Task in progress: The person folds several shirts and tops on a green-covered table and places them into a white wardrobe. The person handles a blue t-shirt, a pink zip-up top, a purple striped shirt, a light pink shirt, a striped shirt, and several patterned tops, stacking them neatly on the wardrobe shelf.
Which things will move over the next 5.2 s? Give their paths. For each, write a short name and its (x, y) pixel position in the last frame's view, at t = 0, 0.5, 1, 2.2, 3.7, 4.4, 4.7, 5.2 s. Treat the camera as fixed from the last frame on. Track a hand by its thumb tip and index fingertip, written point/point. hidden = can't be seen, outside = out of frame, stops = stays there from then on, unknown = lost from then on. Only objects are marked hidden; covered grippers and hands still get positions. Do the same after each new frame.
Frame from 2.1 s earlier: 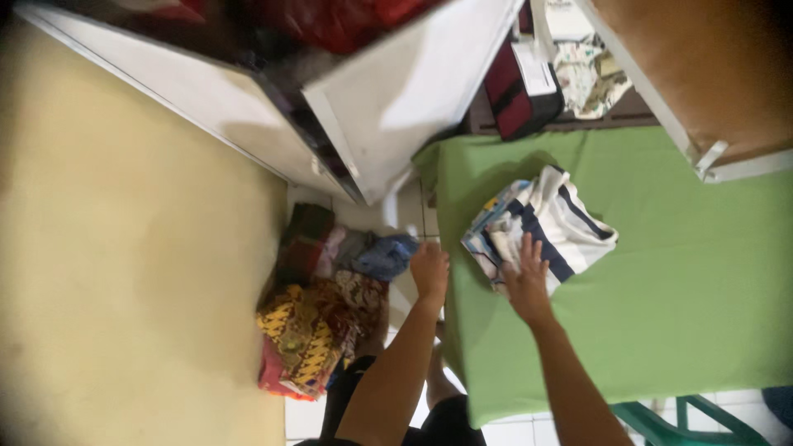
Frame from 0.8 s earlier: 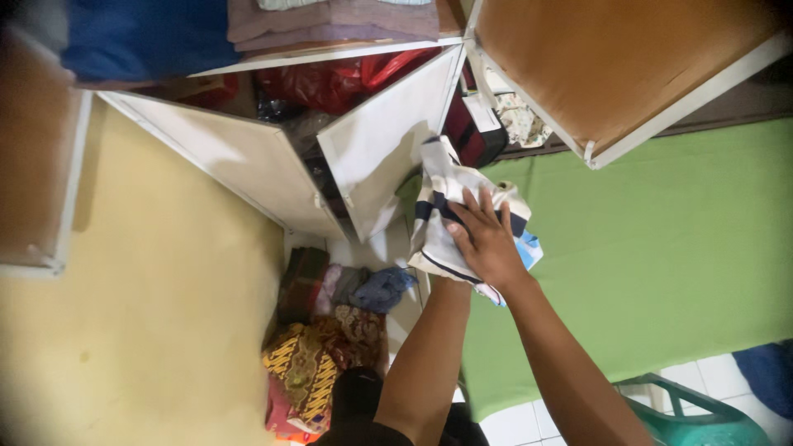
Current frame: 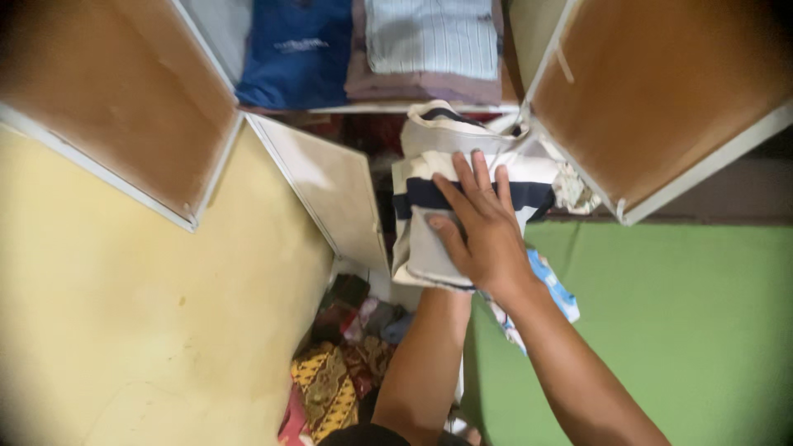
white shirt with navy and grey stripes: (465, 198) (410, 213) (323, 156) (294, 49) (273, 80) stops
left hand: (420, 198)/(446, 161) (383, 214)/(388, 177) (281, 150)/(299, 112) (247, 48)/(267, 32) (300, 85)/(282, 75) (398, 181)/(384, 163) (448, 210)/(438, 189) (526, 294)/(526, 269)
right hand: (439, 222)/(441, 179) (379, 233)/(373, 196) (304, 148)/(296, 113) (289, 56)/(294, 47) (306, 101)/(303, 68) (402, 200)/(402, 165) (450, 228)/(453, 194) (526, 307)/(536, 277)

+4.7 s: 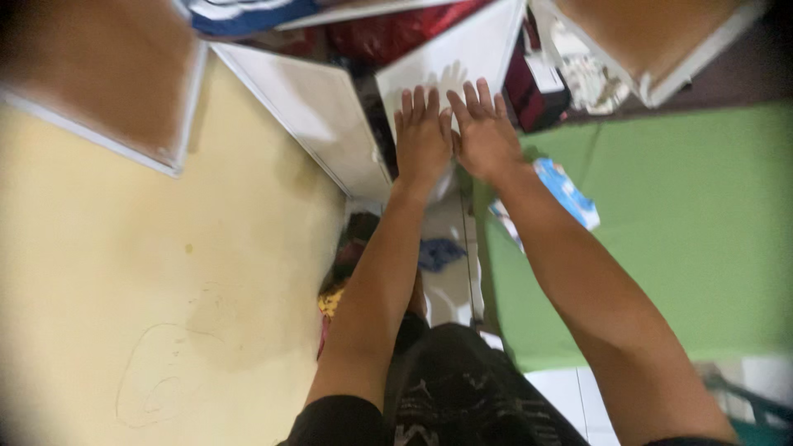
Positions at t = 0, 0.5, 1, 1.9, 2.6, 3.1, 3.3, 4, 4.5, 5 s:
blue number 55 jersey shorts: (564, 192) (564, 192) (564, 192) (564, 192) (614, 219) (617, 229) (607, 230) (559, 219) (541, 175) (438, 73)
blue number 55 V-neck unicorn jersey: (531, 245) (531, 245) (531, 245) (531, 245) (576, 205) (571, 227) (552, 243) (501, 251) (470, 240) (423, 206)
left hand: (447, 111)/(434, 91) (541, 197)/(539, 171) (539, 241)/(554, 216) (538, 238)/(562, 219) (533, 227)/(537, 226) (556, 228)/(576, 237) (556, 215)/(589, 215) (522, 211)/(557, 208) (465, 203)/(495, 198) (388, 179)/(416, 166)
right hand: (452, 130)/(451, 91) (542, 209)/(551, 176) (544, 248)/(566, 217) (542, 253)/(562, 222) (594, 237)/(582, 238) (615, 243)/(604, 247) (570, 251)/(586, 229) (524, 249)/(530, 221) (579, 180)/(548, 171) (515, 79)/(483, 66)

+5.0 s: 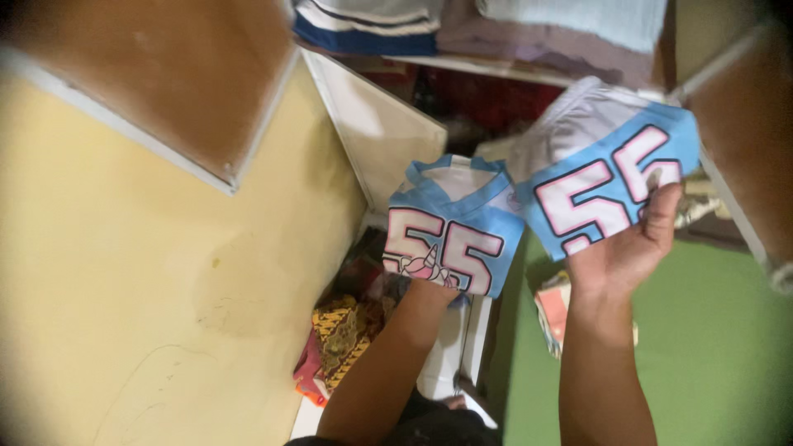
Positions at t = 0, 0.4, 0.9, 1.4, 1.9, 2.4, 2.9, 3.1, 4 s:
blue number 55 jersey shorts: (607, 167) outside outside outside outside hidden hidden hidden hidden
blue number 55 V-neck unicorn jersey: (452, 229) (382, 173) (355, 138) (351, 118) (356, 101) outside outside outside outside
left hand: (441, 209)/(475, 203) (384, 163)/(415, 149) (356, 129)/(383, 111) (350, 116)/(375, 97) (359, 91)/(386, 73) outside outside outside outside
right hand: (678, 188)/(647, 161) outside outside outside outside outside outside outside outside

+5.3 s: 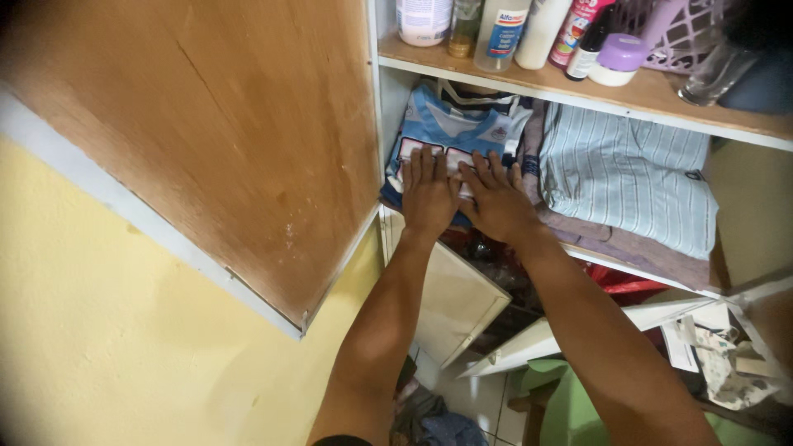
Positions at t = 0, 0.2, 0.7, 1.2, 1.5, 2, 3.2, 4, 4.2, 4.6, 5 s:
cream top with pink and yellow print: (626, 445) (626, 445) (626, 445) (626, 445) (626, 445) (626, 445) (626, 445) outside outside outside outside
left hand: (458, 176)/(440, 153) (458, 183)/(441, 156) (452, 196)/(439, 170) (499, 246)/(492, 212) (566, 316)/(563, 279) (679, 444)/(690, 406) outside outside outside outside outside
right hand: (461, 205)/(463, 165) (461, 211)/(465, 172) (470, 224)/(482, 183) (512, 278)/(526, 232) (572, 342)/(589, 297) outside/(706, 427) outside outside outside outside outside

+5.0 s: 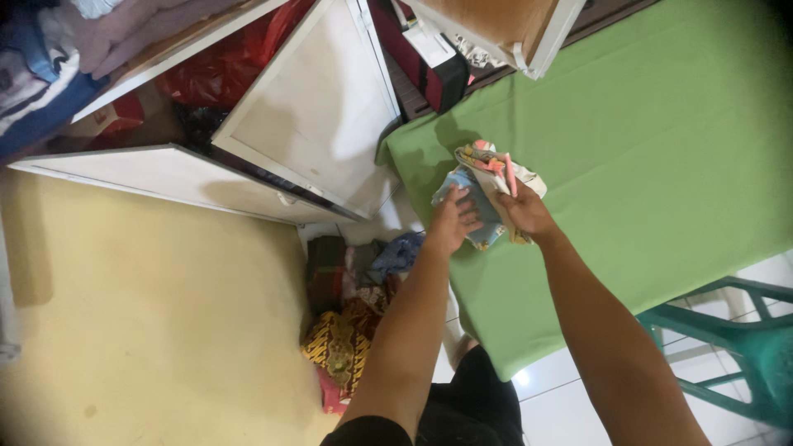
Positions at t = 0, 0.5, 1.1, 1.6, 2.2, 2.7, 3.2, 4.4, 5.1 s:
cream top with pink and yellow print: (502, 180) (466, 179) (258, 164) (100, 145) (8, 66) outside (3, 60) outside outside
left hand: (451, 186)/(467, 192) (439, 181)/(457, 155) (247, 185)/(236, 149) (109, 156)/(98, 106) (62, 85)/(40, 39) outside outside outside (163, 51)/(143, 25)
right hand: (498, 195)/(496, 173) (453, 227)/(446, 185) (206, 234)/(191, 193) (4, 220)/outside outside outside outside (21, 98)/outside (204, 86)/(155, 24)

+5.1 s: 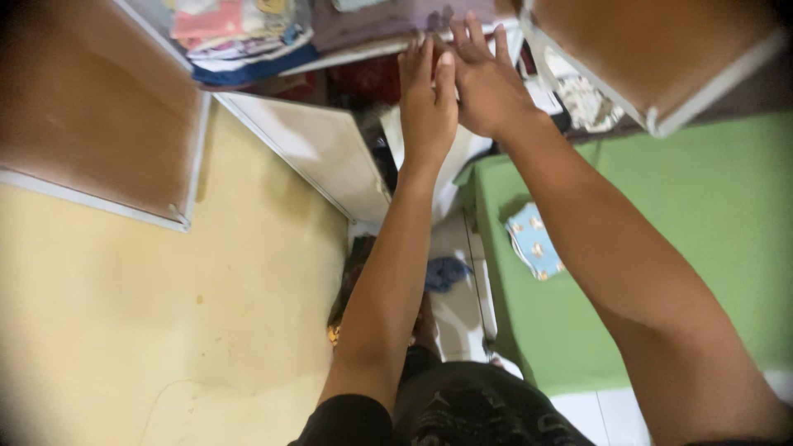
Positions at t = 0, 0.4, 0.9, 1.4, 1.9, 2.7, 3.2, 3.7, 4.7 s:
light blue garment with bear print: (538, 240) (538, 240) (538, 240) (538, 240) (549, 240) (555, 225) (541, 226) (548, 226) (417, 106)
left hand: (447, 59)/(429, 34) (534, 133)/(523, 116) (525, 215)/(514, 207) (501, 237)/(497, 240) (505, 244)/(506, 248) (518, 227)/(536, 235) (517, 228)/(539, 226) (515, 223)/(542, 215) (391, 135)/(411, 106)
right hand: (445, 89)/(435, 35) (530, 163)/(538, 115) (534, 247)/(550, 216) (532, 254)/(533, 229) (550, 247)/(543, 231) (563, 247)/(566, 222) (535, 245)/(541, 219) (530, 259)/(544, 221) (417, 163)/(408, 119)

